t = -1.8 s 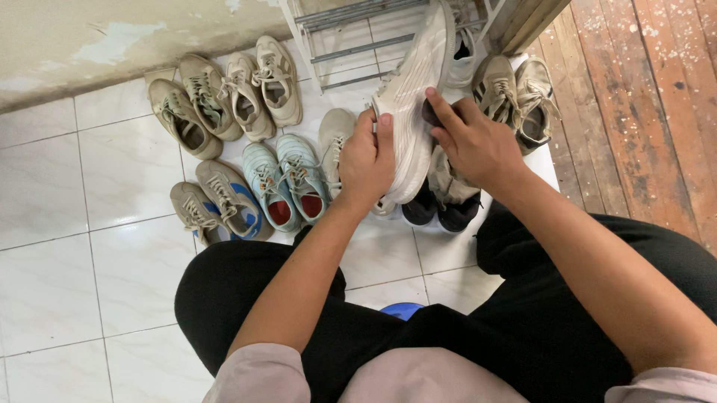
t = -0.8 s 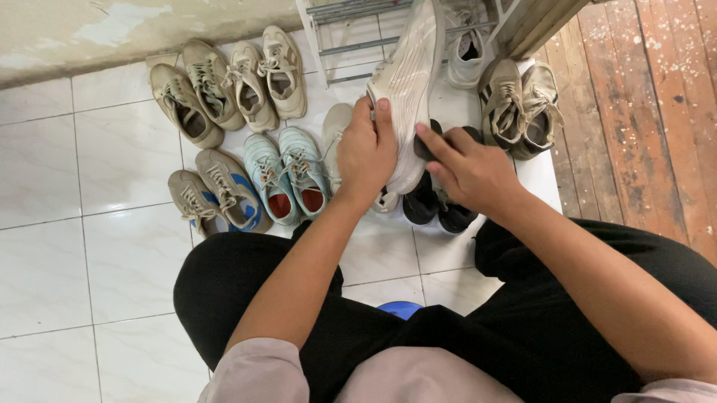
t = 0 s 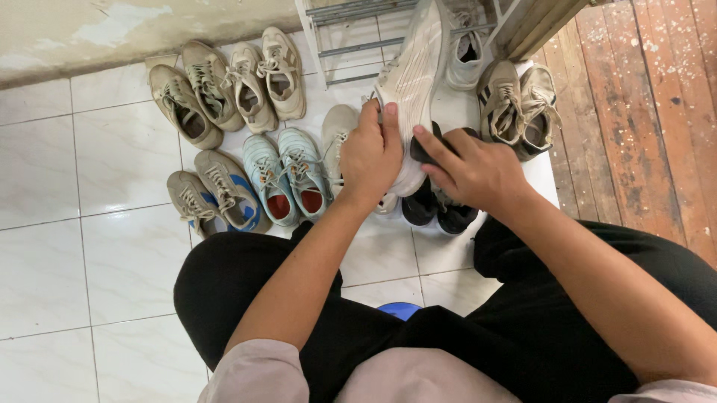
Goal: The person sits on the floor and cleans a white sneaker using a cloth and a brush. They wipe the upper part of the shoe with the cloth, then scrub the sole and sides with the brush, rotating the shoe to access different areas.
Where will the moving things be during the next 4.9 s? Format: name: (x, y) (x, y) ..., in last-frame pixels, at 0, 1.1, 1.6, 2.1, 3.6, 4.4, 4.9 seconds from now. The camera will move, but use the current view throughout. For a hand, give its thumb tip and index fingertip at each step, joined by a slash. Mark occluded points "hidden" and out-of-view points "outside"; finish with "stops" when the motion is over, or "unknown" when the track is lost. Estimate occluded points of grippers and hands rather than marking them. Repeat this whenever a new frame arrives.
white ribbed sneaker: (411, 86) (404, 88) (429, 100) (418, 90) (412, 89) (420, 91) (410, 81)
dark shoe brush: (428, 150) (420, 180) (459, 115) (424, 173) (433, 164) (438, 144) (429, 174)
left hand: (393, 108)/(386, 106) (385, 106)/(378, 108) (404, 118)/(403, 112) (395, 112)/(393, 107) (390, 108)/(383, 103) (397, 110)/(390, 103) (390, 95)/(385, 92)
right hand: (424, 166)/(416, 132) (420, 193)/(400, 168) (447, 130)/(446, 89) (420, 188)/(406, 156) (430, 186)/(419, 144) (430, 165)/(428, 118) (423, 189)/(407, 164)

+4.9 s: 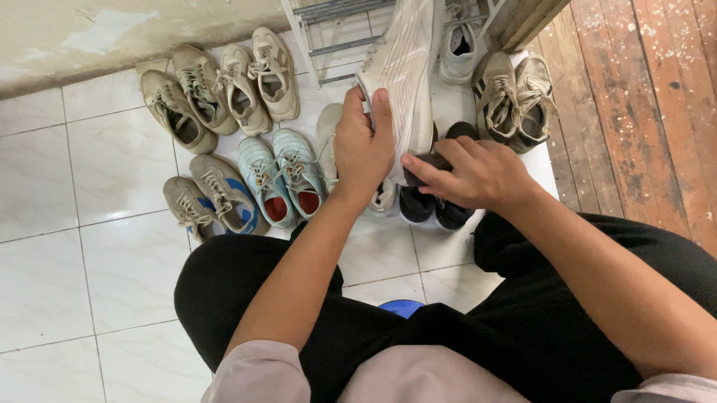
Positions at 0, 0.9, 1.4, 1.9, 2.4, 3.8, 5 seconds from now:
white ribbed sneaker: (402, 76) (399, 87) (393, 90) (402, 88) (389, 81) (401, 87) (374, 78)
dark shoe brush: (425, 170) (442, 126) (418, 167) (436, 126) (419, 153) (430, 104) (419, 137)
left hand: (383, 92)/(377, 88) (415, 116)/(392, 87) (386, 104)/(379, 94) (403, 110)/(385, 95) (391, 104)/(371, 90) (404, 122)/(390, 106) (381, 102)/(366, 92)
right hand: (419, 185)/(402, 161) (430, 144)/(426, 104) (426, 182)/(404, 150) (434, 145)/(426, 105) (427, 166)/(406, 134) (426, 121)/(427, 76) (417, 161)/(408, 117)

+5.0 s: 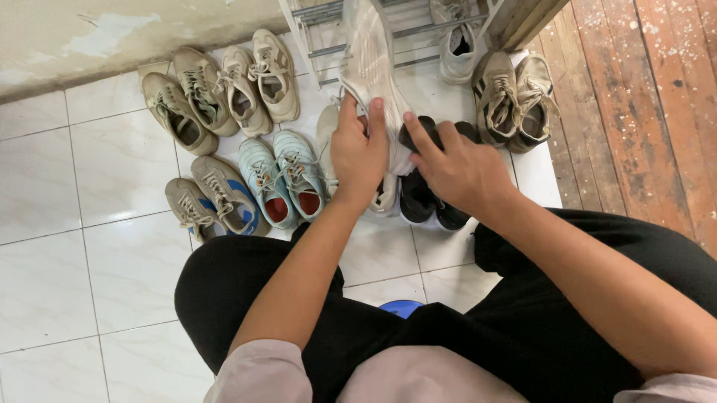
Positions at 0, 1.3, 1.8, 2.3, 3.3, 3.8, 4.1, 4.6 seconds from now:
white ribbed sneaker: (372, 78) (366, 76) (404, 92) (374, 85) (374, 88) (416, 114) (395, 93) (425, 117)
dark shoe brush: (417, 137) (406, 168) (433, 105) (415, 151) (418, 145) (446, 102) (427, 130) (453, 103)
left hand: (379, 102)/(364, 92) (366, 92)/(360, 94) (408, 122)/(396, 114) (374, 106)/(363, 96) (367, 108)/(360, 96) (409, 136)/(407, 122) (385, 112)/(384, 98) (419, 138)/(414, 113)
right hand: (415, 160)/(406, 117) (406, 187)/(390, 150) (429, 124)/(428, 81) (412, 175)/(403, 131) (417, 166)/(408, 125) (443, 118)/(443, 76) (425, 148)/(418, 108) (449, 119)/(449, 78)

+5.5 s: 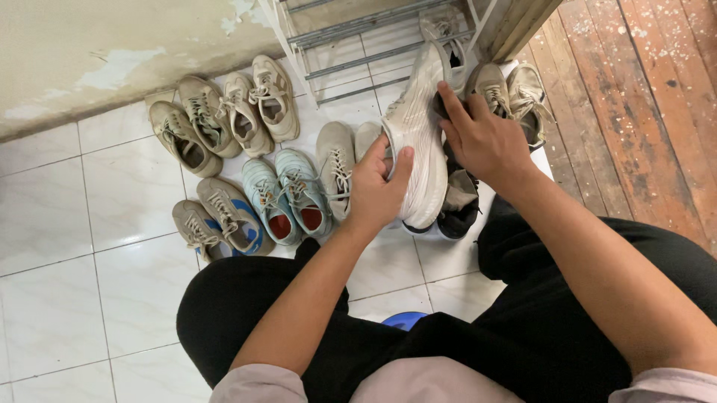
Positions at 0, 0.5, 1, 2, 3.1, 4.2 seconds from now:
white ribbed sneaker: (418, 132) (399, 115) (414, 132) (433, 127) (387, 168) (404, 166)
dark shoe brush: (448, 107) (421, 162) (448, 107) (465, 137) (423, 148) (422, 117)
left hand: (410, 152)/(408, 128) (389, 136)/(387, 120) (405, 149)/(407, 130) (423, 176)/(417, 149) (358, 111)/(359, 107) (402, 126)/(358, 106)
right hand: (442, 125)/(442, 82) (425, 181)/(408, 144) (442, 128)/(444, 83) (470, 101)/(436, 110) (418, 155)/(422, 138) (415, 126)/(425, 90)

